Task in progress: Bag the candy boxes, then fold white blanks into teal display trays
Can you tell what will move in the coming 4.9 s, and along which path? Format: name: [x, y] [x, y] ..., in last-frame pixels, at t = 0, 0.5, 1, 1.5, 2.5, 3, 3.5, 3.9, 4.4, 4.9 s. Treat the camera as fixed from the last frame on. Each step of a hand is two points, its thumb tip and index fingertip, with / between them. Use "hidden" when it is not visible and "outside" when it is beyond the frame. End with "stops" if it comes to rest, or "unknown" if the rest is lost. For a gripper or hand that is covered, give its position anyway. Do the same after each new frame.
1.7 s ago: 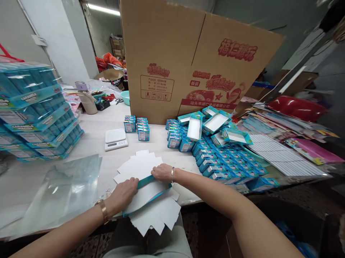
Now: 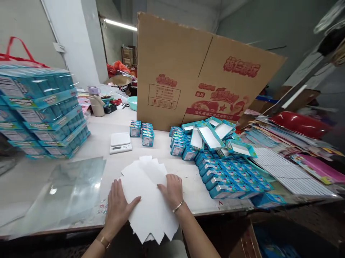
teal and white display tray: [147, 199] [146, 201] [151, 196] [149, 203] [149, 210] [141, 203] [142, 198] [141, 197] [149, 197] [149, 207]
left hand: [137, 195]/[119, 180] [134, 172]/[129, 160] [141, 169]/[145, 170] [142, 165]/[143, 162] [148, 165]/[148, 163] [138, 191]/[146, 184] [129, 190]/[134, 191] [131, 182]/[131, 178] [137, 187]/[134, 168] [141, 182]/[135, 167]
right hand: [160, 183]/[165, 178] [170, 181]/[167, 168] [166, 171]/[164, 170] [154, 165]/[154, 169] unknown

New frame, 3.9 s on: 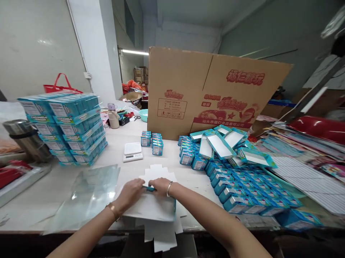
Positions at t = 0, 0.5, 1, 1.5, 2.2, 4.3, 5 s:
teal and white display tray: [153, 204] [160, 204] [160, 214] [153, 220] [155, 203] hidden hidden
teal and white display tray: hidden hidden hidden hidden hidden [160, 190] [160, 207]
left hand: [143, 188]/[143, 185] [149, 192]/[146, 175] [152, 189]/[147, 174] [156, 192]/[155, 180] [147, 199]/[151, 190] [143, 170]/[145, 164] [151, 173]/[147, 166]
right hand: [157, 194]/[152, 187] [160, 186]/[159, 173] [163, 175]/[163, 180] [163, 190]/[160, 185] [162, 190]/[163, 184] [183, 177]/[180, 166] [169, 170]/[168, 167]

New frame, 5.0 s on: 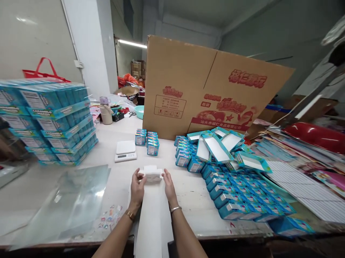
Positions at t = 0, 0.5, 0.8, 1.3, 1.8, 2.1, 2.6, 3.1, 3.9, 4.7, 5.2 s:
teal and white display tray: [152, 215] [147, 228] [141, 230] [144, 219] [144, 215] [144, 215] [153, 209] [148, 201] [144, 229] [144, 211] [144, 216]
left hand: [144, 176]/[140, 168] [146, 177]/[149, 174] [149, 188]/[150, 180] [144, 207]/[152, 192] [137, 202]/[140, 206] [135, 203]/[139, 205] [135, 181]/[126, 166] [133, 176]/[131, 167] [140, 185]/[143, 181] [141, 207]/[148, 192] [135, 203]/[137, 206]
right hand: [164, 174]/[162, 170] [153, 185]/[150, 180] [156, 185]/[155, 184] [158, 195]/[159, 192] [158, 195]/[157, 195] [157, 196]/[153, 195] [152, 187]/[145, 167] [152, 181]/[153, 166] [148, 186]/[148, 188] [157, 189]/[156, 186] [156, 195]/[155, 195]

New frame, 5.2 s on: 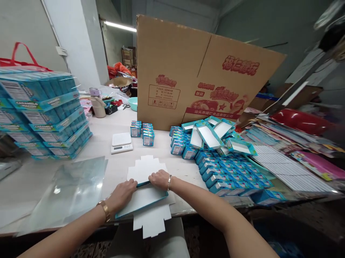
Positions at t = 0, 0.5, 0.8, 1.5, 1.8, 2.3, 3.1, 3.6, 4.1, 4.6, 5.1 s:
teal and white display tray: [142, 199] [198, 124] [202, 127] [170, 187] [171, 188] [215, 123] [211, 122] stops
teal and white display tray: hidden [151, 183] [151, 183] [151, 183] [151, 183] [151, 183] [145, 192] [146, 200] [139, 208] [141, 212] [136, 216]
right hand: [152, 180]/[152, 180] [211, 134]/[210, 139] [218, 131]/[220, 136] [184, 172]/[189, 175] [185, 176]/[188, 177] [211, 135]/[215, 128] [162, 174]/[164, 169] [169, 170]/[164, 165] [155, 171]/[155, 168] [148, 172]/[150, 173] [152, 174]/[149, 173]

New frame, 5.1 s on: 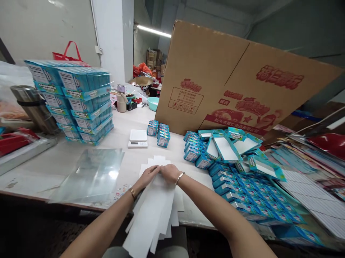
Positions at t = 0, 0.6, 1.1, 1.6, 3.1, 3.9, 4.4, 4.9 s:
teal and white display tray: [150, 214] [155, 194] [154, 191] [159, 190] [150, 200] [151, 197] [243, 127] [236, 135]
left hand: [160, 171]/[163, 168] [152, 187]/[158, 177] [147, 182]/[149, 184] [145, 162]/[138, 150] [154, 184]/[160, 172] [137, 187]/[140, 188] [133, 168]/[125, 160] [150, 190]/[143, 175]
right hand: [165, 175]/[162, 174] [168, 183]/[169, 179] [167, 182]/[167, 181] [165, 178]/[161, 160] [168, 181]/[168, 181] [163, 183]/[164, 182] [244, 150]/[254, 145] [167, 177]/[174, 172]

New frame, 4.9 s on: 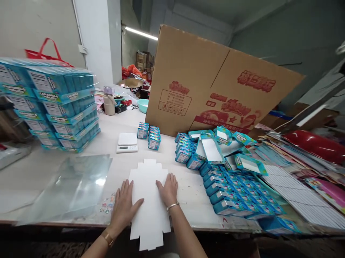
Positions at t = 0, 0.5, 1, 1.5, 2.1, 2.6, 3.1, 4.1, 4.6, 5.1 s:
teal and white display tray: [149, 203] [151, 201] [149, 202] [148, 205] [150, 206] [153, 212] [144, 219] [145, 202] [157, 197] [151, 215]
left hand: [141, 196]/[133, 181] [139, 193]/[128, 177] [138, 172]/[144, 160] [143, 167]/[140, 162] [146, 168]/[150, 166] [149, 169]/[152, 167] [153, 174]/[155, 169] [138, 191]/[140, 193] [135, 172]/[130, 161] [149, 184]/[148, 178]
right hand: [159, 181]/[166, 175] [165, 171]/[169, 160] [166, 177]/[165, 165] [160, 165]/[156, 165] [154, 161]/[153, 165] [154, 177]/[154, 176] unknown

